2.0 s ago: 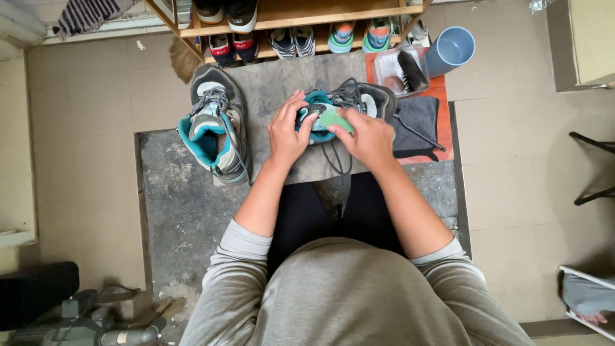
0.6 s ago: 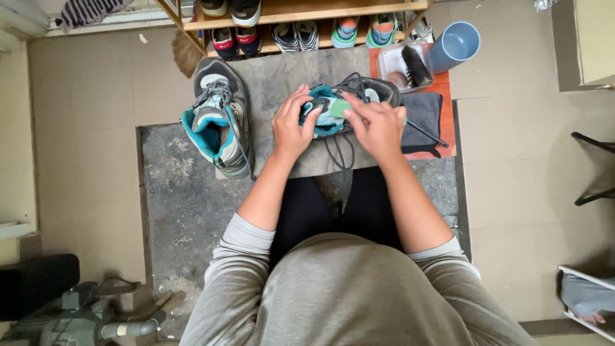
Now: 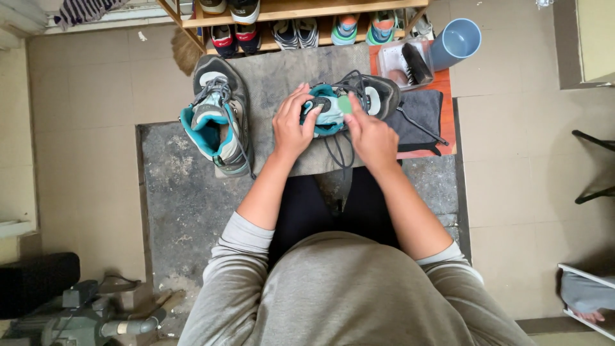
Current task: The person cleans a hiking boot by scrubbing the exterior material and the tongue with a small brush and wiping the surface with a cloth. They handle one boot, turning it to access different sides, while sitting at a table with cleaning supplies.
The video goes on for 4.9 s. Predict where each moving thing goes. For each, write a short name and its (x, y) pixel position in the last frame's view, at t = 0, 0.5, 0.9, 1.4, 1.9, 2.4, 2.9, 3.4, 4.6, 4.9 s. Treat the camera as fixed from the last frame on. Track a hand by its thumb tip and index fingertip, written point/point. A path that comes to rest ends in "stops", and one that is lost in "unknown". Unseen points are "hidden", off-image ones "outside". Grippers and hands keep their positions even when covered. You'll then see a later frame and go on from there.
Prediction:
green brush with white bristles: (347, 109) (337, 114) (357, 107) (417, 77) (395, 67) (409, 76) (408, 77) (365, 105) (355, 116) (370, 111)
right hand: (347, 117)/(347, 95) (337, 124)/(337, 102) (356, 114)/(357, 93) (419, 83)/(422, 79) (393, 69)/(407, 66) (413, 76)/(420, 86) (416, 79)/(420, 88) (366, 112)/(365, 93) (358, 123)/(351, 107) (359, 116)/(351, 112)

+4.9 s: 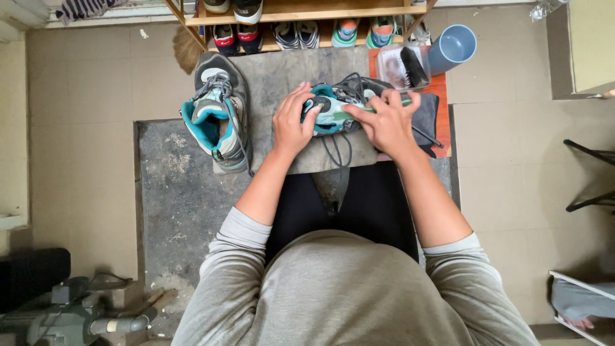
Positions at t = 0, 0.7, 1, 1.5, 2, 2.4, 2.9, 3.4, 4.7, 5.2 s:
green brush with white bristles: (368, 110) (370, 97) (363, 101) (356, 107) (374, 94) (366, 101) (361, 94) (347, 107) (365, 102) (397, 113)
left hand: (320, 105)/(314, 96) (317, 106)/(314, 97) (314, 104)/(311, 96) (318, 104)/(313, 97) (321, 107)/(314, 100) (323, 106)/(317, 98) (319, 102)/(316, 95) (323, 103)/(318, 94) (323, 101)/(319, 92) (333, 120)/(324, 107)
right hand: (356, 114)/(349, 110) (360, 104)/(351, 95) (350, 108)/(351, 88) (337, 116)/(355, 102) (357, 100)/(384, 89) (350, 107)/(374, 94) (347, 105)/(367, 88) (332, 112)/(353, 98) (353, 104)/(372, 98) (410, 101)/(418, 100)

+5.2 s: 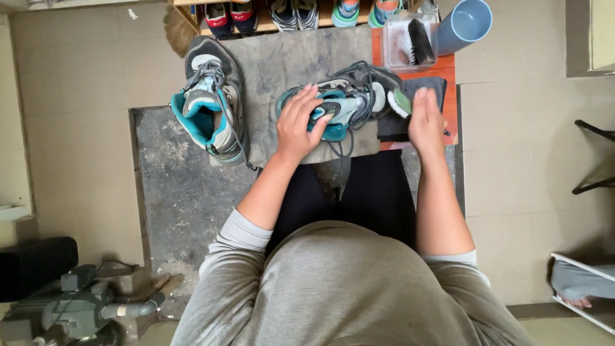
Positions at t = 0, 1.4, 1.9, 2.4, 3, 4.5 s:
gray and teal hiking boot: (342, 102) (348, 116) (342, 102) (336, 84) (336, 83) (322, 102)
green brush with white bristles: (402, 104) (380, 155) (366, 150) (363, 120) (346, 164) (361, 117)
left hand: (333, 114)/(323, 100) (338, 154)/(343, 137) (324, 143)/(318, 128) (329, 136)/(299, 122) (333, 136)/(297, 120) (317, 107)/(270, 52)
right hand: (416, 91)/(424, 88) (365, 145)/(371, 136) (356, 150)/(357, 133) (351, 123)/(366, 94) (337, 168)/(335, 162) (350, 138)/(347, 97)

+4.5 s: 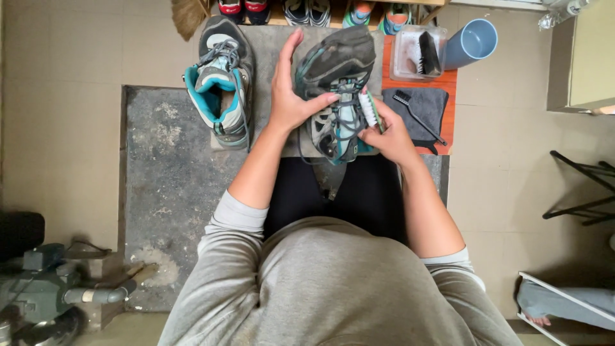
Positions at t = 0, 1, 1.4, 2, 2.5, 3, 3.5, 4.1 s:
gray and teal hiking boot: (338, 91) (321, 82) (317, 80) (321, 87) (342, 97) (323, 80) (321, 90) (316, 114)
green brush with white bristles: (372, 111) (366, 97) (357, 106) (364, 119) (393, 127) (374, 90) (378, 62) (357, 63)
left hand: (336, 94)/(297, 33) (322, 51)/(301, 15) (311, 39)/(301, 22) (311, 68)/(297, 8) (325, 85)/(339, 29) (292, 90)/(258, 65) (314, 125)/(271, 84) (305, 155)/(273, 117)
right hand: (359, 131)/(361, 91) (338, 121)/(363, 90) (342, 122)/(353, 110) (344, 132)/(354, 112) (370, 138)/(383, 114) (368, 101)/(393, 73) (357, 76)/(365, 72) (341, 89)/(358, 92)

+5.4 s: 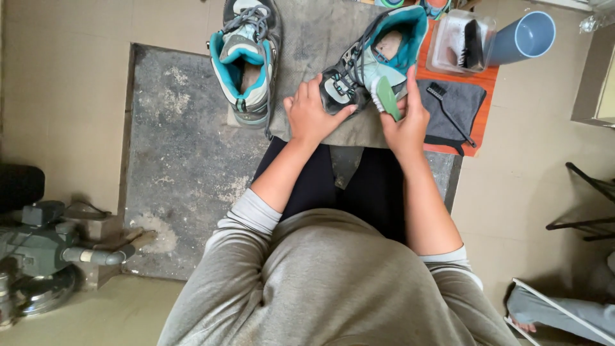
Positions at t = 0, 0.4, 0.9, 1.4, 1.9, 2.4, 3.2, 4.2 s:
gray and teal hiking boot: (371, 62) (363, 67) (363, 93) (360, 89) (355, 94) (370, 83) (389, 102) (393, 99)
green brush with white bristles: (386, 99) (390, 99) (386, 129) (468, 69) (376, 77) (420, 90) (456, 83) (441, 70)
left hand: (354, 107)/(318, 77) (356, 123)/(323, 102) (356, 100)/(339, 101) (344, 105)/(335, 103) (356, 99)/(331, 56) (361, 91)/(360, 52) (370, 121)/(367, 114) (367, 116)/(366, 105)
right hand: (388, 110)/(414, 69) (390, 105)/(389, 95) (385, 129)/(382, 122) (451, 88)/(446, 81) (367, 89)/(377, 74) (404, 81)/(416, 80) (428, 76)/(440, 72) (421, 75)/(422, 62)

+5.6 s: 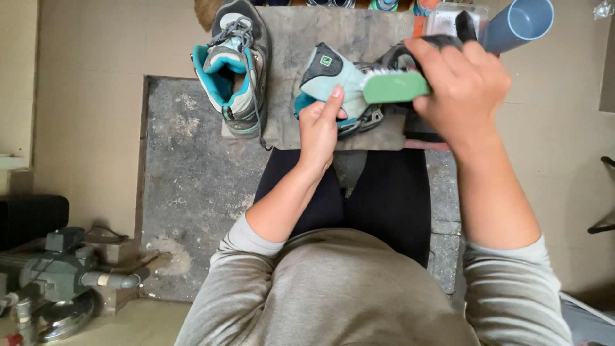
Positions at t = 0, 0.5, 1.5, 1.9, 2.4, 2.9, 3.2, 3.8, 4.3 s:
gray and teal hiking boot: (365, 82) (375, 76) (375, 80) (380, 79) (388, 78) (389, 85) (392, 79) (357, 118) (364, 118)
green brush with white bristles: (402, 87) (388, 80) (402, 72) (403, 80) (411, 67) (447, 65) (472, 62) (381, 102) (377, 92)
left hand: (339, 91)/(344, 117) (352, 89)/(359, 108) (351, 94)/(355, 128) (362, 98)/(372, 126) (370, 103)/(381, 119) (364, 101)/(370, 120) (365, 92)/(349, 126) (370, 69)/(340, 85) (366, 91)/(353, 87)
right hand: (441, 83)/(414, 42) (390, 99)/(395, 103) (404, 93)/(422, 78) (393, 102)/(414, 115) (417, 93)/(432, 100) (420, 97)/(421, 79) (419, 98)/(431, 83) (377, 122)/(380, 107) (378, 107)/(396, 109)

